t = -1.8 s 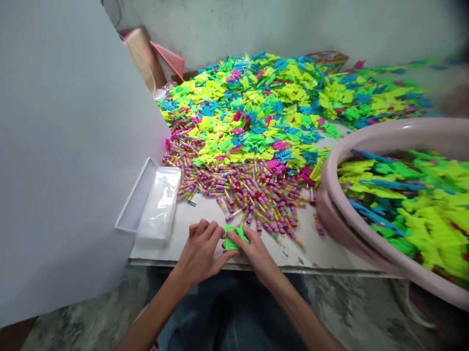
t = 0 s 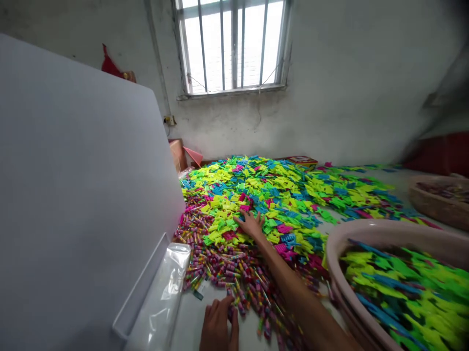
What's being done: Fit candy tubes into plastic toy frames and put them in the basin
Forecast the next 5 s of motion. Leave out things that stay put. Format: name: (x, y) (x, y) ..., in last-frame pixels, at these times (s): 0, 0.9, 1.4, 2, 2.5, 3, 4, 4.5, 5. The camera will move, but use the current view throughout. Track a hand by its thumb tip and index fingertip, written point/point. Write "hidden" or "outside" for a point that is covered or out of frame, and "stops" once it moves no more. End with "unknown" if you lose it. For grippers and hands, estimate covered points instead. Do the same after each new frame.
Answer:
magenta plastic toy frame: (245, 210) (246, 223) (232, 304) (228, 321) (227, 325) (226, 326) (226, 329) (225, 329) (232, 322)
pink-wrapped candy tube: (230, 303) (218, 299) (204, 310) (208, 320) (210, 321) (209, 322) (210, 328) (211, 326) (212, 318)
left hand: (231, 310)/(233, 298) (219, 302)/(221, 294) (217, 306)/(215, 302) (216, 315)/(218, 313) (214, 309)/(213, 327) (214, 313)/(211, 331) (217, 316)/(209, 332) (217, 313)/(209, 334) (213, 311)/(213, 332)
right hand: (235, 216)/(240, 211) (251, 230)/(251, 222) (233, 315)/(227, 300) (228, 324)/(220, 315) (225, 328)/(217, 324) (224, 331)/(218, 328) (222, 331)/(221, 333) (224, 333)/(216, 333) (223, 325)/(227, 324)

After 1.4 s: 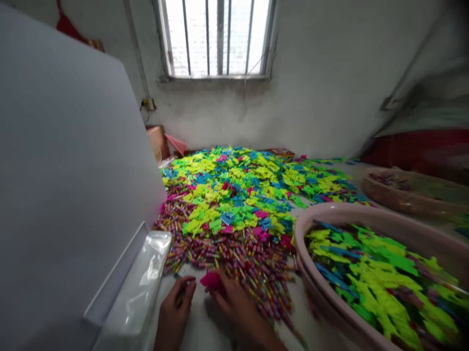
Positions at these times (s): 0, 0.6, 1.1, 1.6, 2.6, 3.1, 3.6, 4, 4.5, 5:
magenta plastic toy frame: (212, 282) (207, 297) (206, 299) (205, 300) (205, 303) (204, 303) (211, 297) (213, 308) (212, 313) (212, 321)
pink-wrapped candy tube: (185, 290) (188, 298) (190, 298) (189, 299) (190, 304) (191, 303) (193, 296) (197, 302) hidden hidden
left hand: (197, 285)/(196, 282) (195, 292)/(198, 290) (194, 287)/(193, 303) (195, 291)/(191, 307) (197, 293)/(190, 308) (197, 291)/(190, 309) (193, 289)/(193, 307) (217, 321)/(200, 310) (213, 333)/(195, 324) (215, 337)/(195, 327)
right hand: (213, 290)/(207, 279) (208, 298)/(200, 292) (204, 302)/(197, 300) (204, 305)/(197, 304) (202, 305)/(200, 307) (203, 307)/(196, 307) (202, 300)/(206, 299) (206, 297)/(209, 304) (203, 306)/(211, 316) (203, 310)/(213, 317)

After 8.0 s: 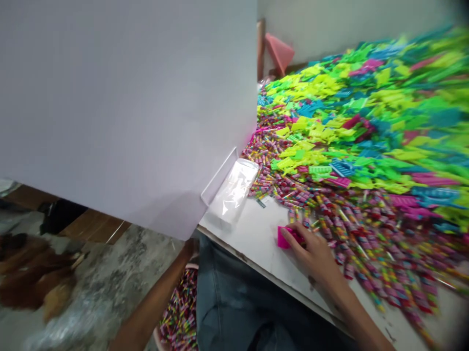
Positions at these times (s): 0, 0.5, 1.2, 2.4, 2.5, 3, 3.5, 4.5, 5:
magenta plastic toy frame: (288, 237) (288, 236) (312, 233) (311, 262) (309, 264) (304, 259) (297, 269) (297, 264) outside
pink-wrapped candy tube: hidden hidden hidden (293, 243) (290, 243) (286, 239) (281, 249) (280, 254) hidden
right hand: (284, 231)/(284, 234) (286, 229)/(286, 235) (314, 225)/(312, 229) (313, 256)/(309, 262) (311, 255)/(308, 264) (307, 246)/(303, 255) (301, 256)/(295, 263) (301, 256)/(296, 261) unknown

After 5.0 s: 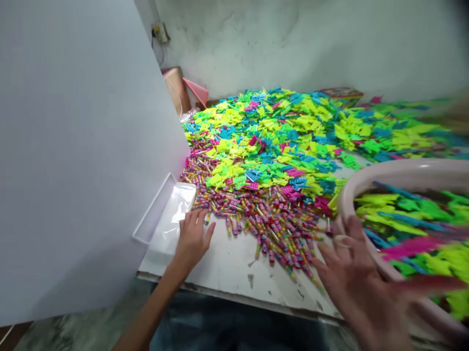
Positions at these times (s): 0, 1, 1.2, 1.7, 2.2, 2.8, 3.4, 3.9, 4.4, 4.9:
magenta plastic toy frame: (410, 248) (428, 216) stops
magenta plastic toy frame: hidden (256, 197) (251, 223) (249, 246) (247, 248) (244, 263) (236, 271) (235, 266) (240, 265) (357, 233)
pink-wrapped candy tube: hidden (209, 210) (219, 214) (226, 233) (223, 235) (226, 248) (220, 261) (221, 252) (227, 257) hidden
left hand: (213, 224)/(212, 212) (217, 208)/(213, 210) (219, 218)/(221, 212) (230, 234)/(236, 238) (226, 240)/(235, 236) (228, 254)/(233, 259) (219, 266)/(228, 266) (242, 285)/(227, 254) (243, 280)/(231, 264) (220, 223)/(223, 210)
right hand: (398, 264)/(323, 224) (260, 188)/(257, 189) (243, 216)/(244, 215) (242, 240)/(239, 242) (243, 242)/(244, 241) (238, 251)/(239, 258) (228, 261)/(232, 271) (229, 252)/(231, 263) (234, 252)/(236, 263) (345, 234)/(321, 224)

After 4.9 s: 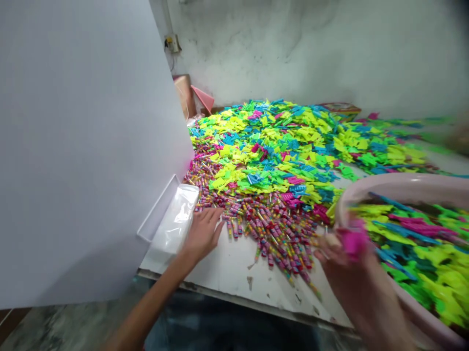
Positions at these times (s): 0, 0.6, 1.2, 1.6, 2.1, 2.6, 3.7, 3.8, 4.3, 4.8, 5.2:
magenta plastic toy frame: (353, 240) (434, 236) stops
green plastic toy frame: hidden hidden (242, 223) (244, 243) (241, 240) (248, 252) (243, 262) (243, 262) (236, 257) (421, 237) hidden
pink-wrapped candy tube: hidden (205, 215) (219, 218) (226, 227) (223, 233) (224, 233) (224, 250) (224, 250) (221, 255) hidden hidden
left hand: (222, 224)/(226, 212) (210, 216)/(212, 213) (222, 219)/(227, 216) (227, 229)/(231, 237) (227, 236)/(233, 232) (227, 239)/(234, 232) (243, 281)/(224, 259) (243, 281)/(224, 260) (237, 276)/(222, 264) (204, 228)/(206, 224) (209, 234)/(211, 230)
right hand: (342, 239)/(320, 229) (243, 186)/(242, 181) (239, 222)/(239, 219) (238, 239)/(238, 240) (247, 236)/(236, 236) (238, 256)/(238, 250) (235, 258)/(237, 266) (235, 258)/(237, 265) (229, 253)/(229, 258) unknown

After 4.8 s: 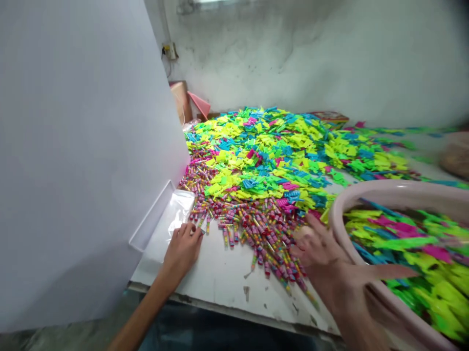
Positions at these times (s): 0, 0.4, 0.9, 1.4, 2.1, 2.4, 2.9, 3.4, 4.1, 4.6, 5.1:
yellow plastic toy frame: hidden hidden (253, 200) (235, 229) (240, 256) (239, 261) (242, 265) (235, 272) (237, 266) (378, 241) hidden
pink-wrapped candy tube: hidden (202, 239) (200, 239) (214, 230) (217, 243) (220, 244) (222, 251) (219, 259) (223, 264) hidden hidden
yellow plastic toy frame: hidden hidden (261, 189) (244, 212) (245, 212) (245, 212) (245, 212) (245, 212) (245, 212) (245, 212) (247, 206)
left hand: (200, 236)/(202, 232) (205, 242)/(207, 238) (202, 242)/(206, 235) (214, 235)/(218, 228) (222, 243)/(225, 237) (224, 245)/(228, 244) (221, 256)/(229, 250) (218, 263)/(224, 261) (238, 285)/(225, 273) (215, 228)/(211, 217) (209, 231)/(211, 235)

